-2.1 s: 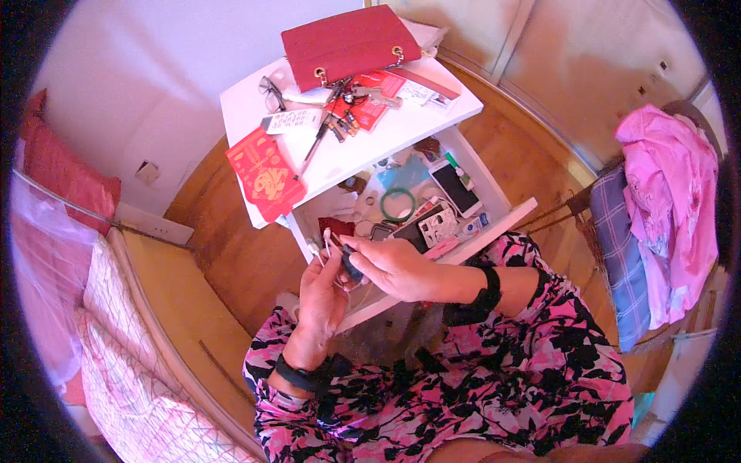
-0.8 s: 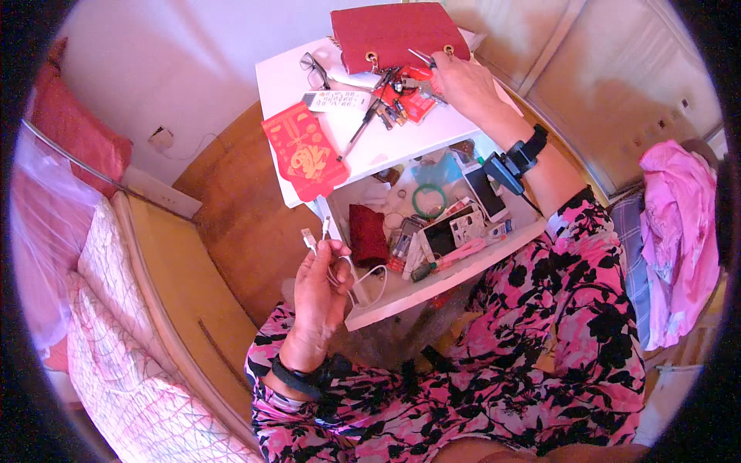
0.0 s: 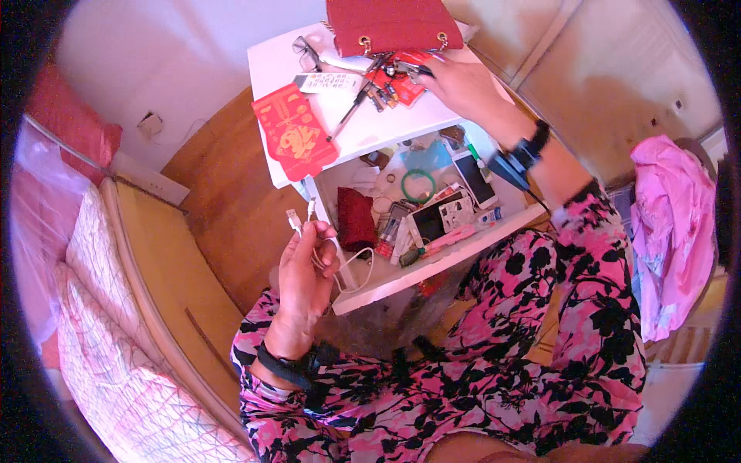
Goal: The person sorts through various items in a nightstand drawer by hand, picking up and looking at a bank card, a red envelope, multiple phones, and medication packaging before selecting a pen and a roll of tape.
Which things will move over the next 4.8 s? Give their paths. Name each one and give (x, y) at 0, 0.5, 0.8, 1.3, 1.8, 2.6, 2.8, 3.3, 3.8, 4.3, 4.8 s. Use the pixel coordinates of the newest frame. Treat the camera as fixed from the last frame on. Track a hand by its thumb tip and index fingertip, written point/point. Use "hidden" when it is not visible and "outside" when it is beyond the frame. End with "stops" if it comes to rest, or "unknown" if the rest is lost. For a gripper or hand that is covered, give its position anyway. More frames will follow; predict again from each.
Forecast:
white USB cable: (329, 250) (335, 250) (333, 252) (338, 253) (339, 255) (333, 255) (336, 250) (334, 253) (372, 237) (364, 234) (366, 232)
black-headed keys: (415, 71) (433, 69) stops
white charger plug: hidden hidden hidden hidden (463, 85) (408, 71) stops
bank card with magnetic stripe: hidden hidden hidden hidden hidden hidden hidden (464, 134) (422, 222) (408, 208) (410, 207)
left hand: (306, 225)/(322, 229) (312, 226)/(328, 229) (310, 231)/(326, 234) (316, 232)/(334, 235) (321, 230)/(337, 234) (311, 232)/(329, 237) (317, 228)/(335, 233) (314, 231)/(332, 233) (391, 237)/(397, 236) (383, 227)/(385, 228) (386, 227)/(387, 225)
right hand: (428, 82)/(435, 70) (462, 132)/(455, 118) (454, 138)/(449, 120) (443, 147)/(436, 136) (452, 86)/(454, 73) (460, 158)/(457, 149) (470, 141)/(462, 127) (477, 138)/(469, 129) (447, 221)/(433, 202) (442, 206)/(430, 172) (443, 205)/(431, 171)

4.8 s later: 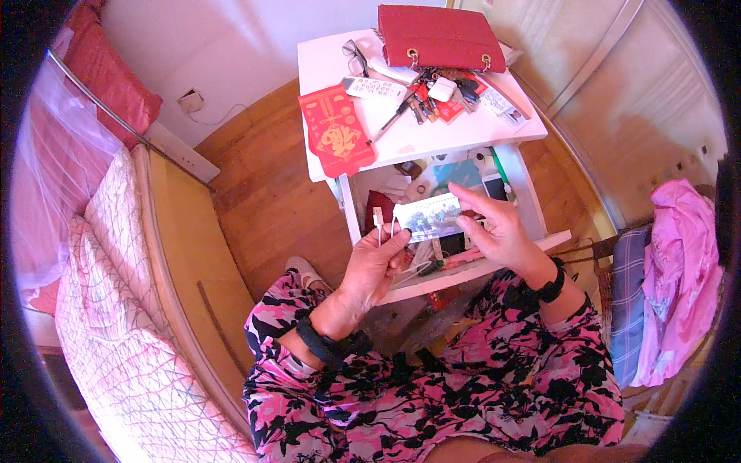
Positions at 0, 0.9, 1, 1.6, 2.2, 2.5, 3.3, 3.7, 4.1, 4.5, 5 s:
bank card with magnetic stripe: (430, 218) (428, 217) (429, 218) (430, 218) (431, 224) (431, 219) (433, 228) (449, 253) (436, 232) (423, 209) (426, 207)
left hand: (404, 234)/(406, 232) (407, 234)/(407, 234) (406, 235)/(406, 235) (405, 234)/(407, 235) (403, 233)/(408, 222) (397, 231)/(400, 210) (396, 230)/(397, 211) (417, 242)/(421, 241) (411, 234)/(412, 232) (403, 229)/(407, 226) (402, 231)/(409, 227)
right hand: (461, 220)/(454, 186) (463, 219)/(454, 187) (463, 219)/(453, 186) (461, 218)/(454, 184) (460, 220)/(460, 214) (464, 224)/(466, 226) (468, 220)/(472, 221) (459, 221)/(457, 223) (452, 200)/(441, 204) (451, 209)/(447, 215) (455, 205)/(448, 208)

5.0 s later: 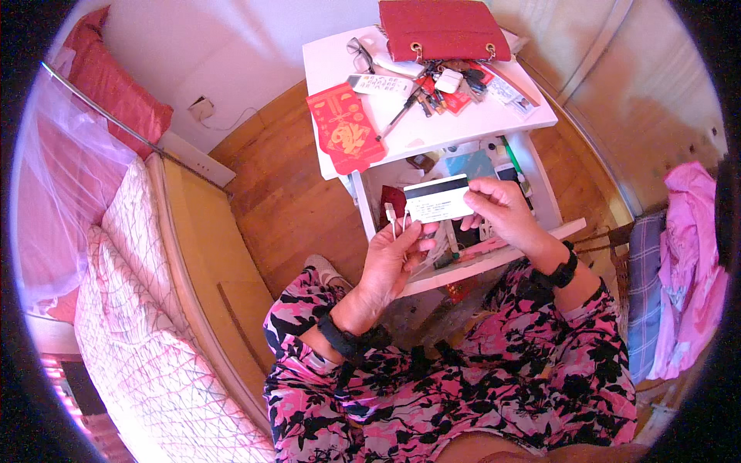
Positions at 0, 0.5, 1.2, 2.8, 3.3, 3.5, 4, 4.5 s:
right hand: (466, 197)/(460, 200) (468, 194)/(460, 199) (468, 193)/(463, 201) (470, 192)/(462, 199) (472, 189)/(463, 196) (473, 189)/(463, 194) (473, 188)/(462, 193) (492, 278)/(475, 258)

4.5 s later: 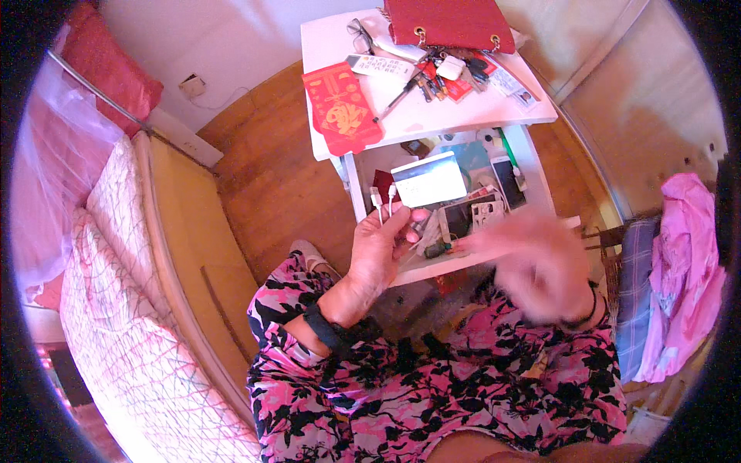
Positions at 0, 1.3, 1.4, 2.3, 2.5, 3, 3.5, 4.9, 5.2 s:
bank card with magnetic stripe: (428, 181) (433, 177) (435, 177) (432, 181) (434, 180) (432, 180) (433, 180) (477, 206) (456, 318)
left hand: (405, 209)/(414, 206) (409, 208)/(420, 207) (411, 206)/(419, 204) (410, 209)/(416, 208) (411, 210)/(418, 206) (411, 210)/(418, 207) (411, 209)/(417, 210) (387, 194)/(402, 192) (387, 192)/(402, 187)
right hand: (495, 268)/(481, 246) (495, 162)/(489, 137) (484, 165)/(480, 147) (466, 180)/(460, 169) (466, 179)/(461, 168) (466, 179)/(460, 168) (466, 179)/(461, 169) (510, 206)/(506, 200) (476, 311)/(475, 308)

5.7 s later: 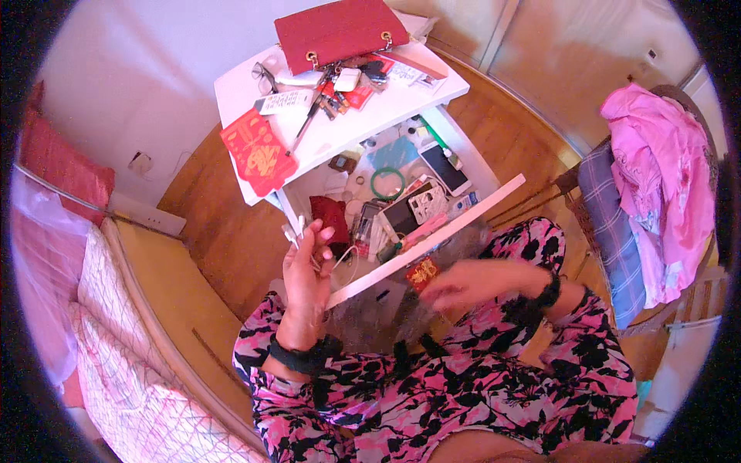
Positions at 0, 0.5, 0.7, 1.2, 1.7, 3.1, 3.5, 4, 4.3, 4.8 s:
white USB cable: (318, 252) (314, 250) (315, 249) (317, 248) (314, 249) (310, 249) (350, 269) (332, 250) (310, 249) (186, 220)
blue and pink notepad: (393, 156) (393, 156) (393, 156) (395, 151) (412, 174) (352, 76) stops
right hand: (440, 308)/(429, 298) (405, 165)/(391, 147) (411, 164)/(396, 139) (416, 152)/(411, 147) (448, 161)/(435, 153) (442, 149)/(430, 144) (409, 120)/(405, 109) (417, 139)/(413, 125) (408, 147)/(410, 143) (425, 178)/(424, 180)

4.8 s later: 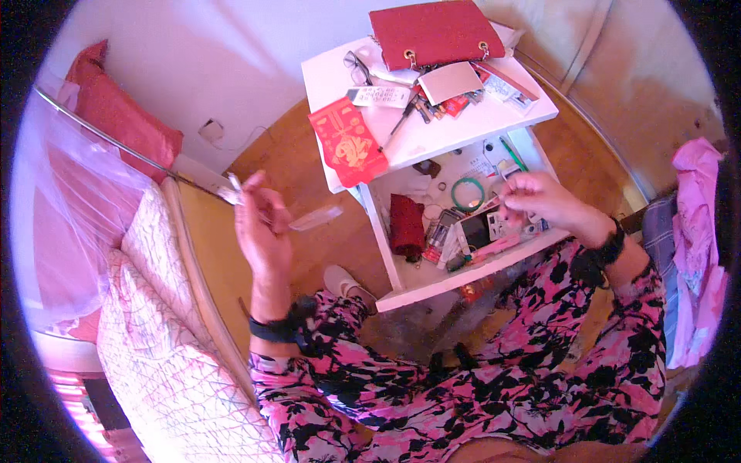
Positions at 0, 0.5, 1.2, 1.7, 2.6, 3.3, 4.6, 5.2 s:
white USB cable: (264, 208) (311, 42) (397, 85) stops
red envelope with gold print: (348, 142) (348, 142) (348, 142) (318, 149) (359, 403) (445, 305) (474, 299) (474, 299)
dark red fabric pouch: (406, 225) (406, 225) (406, 225) (406, 225) (406, 225) (406, 225) (313, 136) (340, 115)
small thin metal tool: (504, 182) (519, 203) (534, 195) (527, 190) (536, 192) (534, 201) (529, 198) (529, 196)
left hand: (242, 194)/(260, 175) (302, 53)/(299, 47) (353, 109)/(339, 70) (309, 154)/(298, 157) (349, 391)/(357, 375) (435, 332)/(431, 318) (286, 143)/(295, 130) (337, 133)/(326, 103)
right hand: (508, 200)/(505, 201) (522, 221)/(519, 219) (545, 198)/(539, 196) (535, 197)/(530, 195) (547, 195)/(534, 187) (546, 200)/(540, 196) (539, 202)/(534, 201) (541, 202)/(535, 201)

